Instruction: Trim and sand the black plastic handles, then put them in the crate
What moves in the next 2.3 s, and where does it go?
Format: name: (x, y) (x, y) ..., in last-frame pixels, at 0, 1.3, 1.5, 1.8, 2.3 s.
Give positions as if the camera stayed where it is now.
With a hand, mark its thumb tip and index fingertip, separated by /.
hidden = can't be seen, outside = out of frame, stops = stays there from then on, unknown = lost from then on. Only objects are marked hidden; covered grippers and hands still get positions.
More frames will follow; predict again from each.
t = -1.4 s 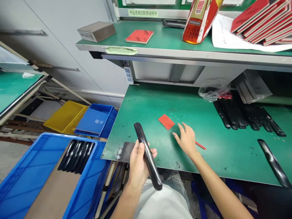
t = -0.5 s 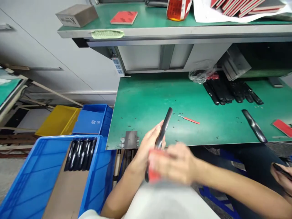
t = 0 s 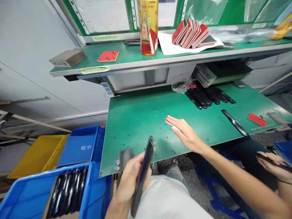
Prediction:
black plastic handle: (143, 175) (150, 191) (151, 193) (140, 187) (150, 189)
red sanding pad: (169, 121) (146, 183) (165, 121) (178, 133) (163, 124)
right hand: (174, 124)/(168, 118) (158, 146)/(154, 138) (162, 139)/(158, 132) (181, 131)/(167, 121) (168, 144)/(153, 134)

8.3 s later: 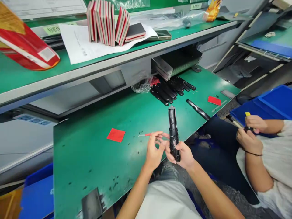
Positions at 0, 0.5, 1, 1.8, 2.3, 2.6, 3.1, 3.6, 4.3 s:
red craft knife: (146, 134) (146, 134) (146, 134) (150, 139) (155, 202) (176, 210) (163, 209) (146, 208) (160, 212)
black plastic handle: (174, 134) (193, 177) (209, 179) outside outside outside (148, 186) (97, 205) outside
left hand: (164, 139)/(162, 134) (178, 169)/(176, 170) (189, 162)/(188, 161) outside/(95, 214) outside/(126, 214) outside/(134, 207) outside (86, 205)/(106, 182) outside
right hand: (175, 148)/(164, 141) (191, 188)/(184, 173) (201, 193)/(203, 177) (140, 148)/(142, 144) (137, 217)/(139, 215) (168, 186)/(169, 191) outside outside outside

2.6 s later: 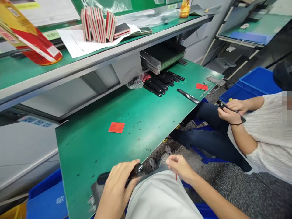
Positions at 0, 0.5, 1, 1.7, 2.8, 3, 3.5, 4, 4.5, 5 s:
red craft knife: (176, 173) (164, 169) (148, 162) (159, 155) (164, 160) (152, 177) (154, 190) (156, 169) (157, 167) (159, 168)
black plastic handle: (122, 174) (147, 146) (108, 158) (97, 165) (95, 168) (98, 169) (103, 186) (105, 185) (107, 190) (110, 190)
left hand: (135, 174)/(138, 163) (144, 171)/(154, 165) (99, 155)/(112, 144) (90, 166)/(105, 164) (88, 166)/(102, 176) (88, 165)/(103, 161) (113, 195)/(112, 186) (115, 195)/(113, 190) (114, 201)/(117, 191) (115, 202)/(118, 189)
right hand: (166, 152)/(168, 158) (148, 192)/(150, 185) (140, 180)/(132, 173) outside/(133, 196) outside/(141, 207) outside/(127, 207) outside/(118, 210) outside/(132, 199) outside/(140, 198) outside/(141, 198)

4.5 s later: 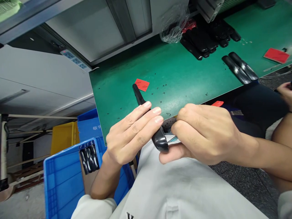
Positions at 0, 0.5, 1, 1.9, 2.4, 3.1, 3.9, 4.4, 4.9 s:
red craft knife: (195, 122) (197, 124) (199, 119) (201, 119) (191, 121) (176, 124) (196, 123) (196, 123) (198, 121)
black plastic handle: (149, 117) (151, 119) (162, 131) (164, 128) (163, 134) (161, 143) (162, 146) stops
left hand: (153, 131)/(164, 120) (153, 133)/(165, 119) (163, 139)/(166, 115) (163, 138)/(167, 115) unknown
right hand: (158, 155)/(180, 138) (159, 149)/(182, 138) (162, 151)/(183, 133) (161, 144)/(184, 135) (172, 150)/(178, 129) (165, 153)/(172, 124) (166, 148)/(182, 135) (163, 157)/(182, 136) (163, 148)/(182, 133)

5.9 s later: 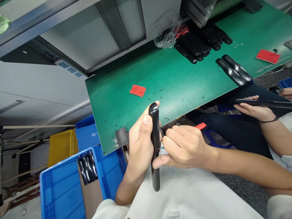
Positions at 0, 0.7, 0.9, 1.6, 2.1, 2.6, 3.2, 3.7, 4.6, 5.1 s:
red craft knife: (183, 137) (179, 141) (178, 144) (175, 151) (173, 149) (172, 149) (172, 132) (160, 133) (167, 155) (167, 165)
black plastic handle: (156, 146) (154, 141) (152, 140) (144, 130) (135, 127) (136, 131) (133, 131) (138, 138) (130, 135) (125, 136)
left hand: (148, 113)/(158, 104) (144, 106)/(155, 101) (141, 104)/(152, 100) (130, 98)/(141, 95) (116, 98)/(127, 96) (119, 99)/(130, 96) (113, 100)/(126, 96) (123, 103)/(138, 97) (101, 113)/(112, 105) (94, 111)/(106, 103)
right hand: (152, 167)/(172, 150) (153, 169)/(169, 155) (150, 179)/(169, 159) (150, 184)/(167, 164) (149, 161)/(163, 158) (158, 153)/(166, 154) (163, 135)/(160, 132) (153, 141)/(154, 132) (155, 167)/(149, 151) (153, 175)/(146, 156)

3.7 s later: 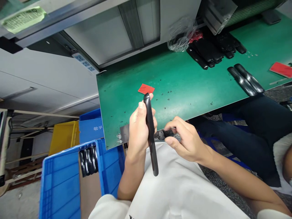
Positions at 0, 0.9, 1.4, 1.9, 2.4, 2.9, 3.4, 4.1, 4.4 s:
red craft knife: (172, 132) (179, 155) (180, 164) (197, 155) (206, 165) (216, 161) (216, 147) (222, 143) (206, 146)
black plastic handle: (151, 134) (140, 132) (139, 131) (160, 119) (159, 120) (155, 118) (161, 121) (169, 123) (175, 131)
left hand: (142, 99)/(153, 95) (116, 106)/(127, 100) (111, 104)/(123, 97) (154, 120)/(141, 98) (172, 146)/(183, 140) (168, 142)/(177, 146) (173, 150)/(179, 149) (172, 140)/(187, 131) (174, 143)/(192, 127)
right hand: (166, 139)/(166, 131) (166, 165)/(160, 149) (164, 172)/(159, 153) (180, 155)/(176, 145) (181, 165)/(180, 152) (210, 168)/(197, 156) (181, 188)/(201, 162) (186, 171)/(201, 155) (198, 176)/(201, 145)

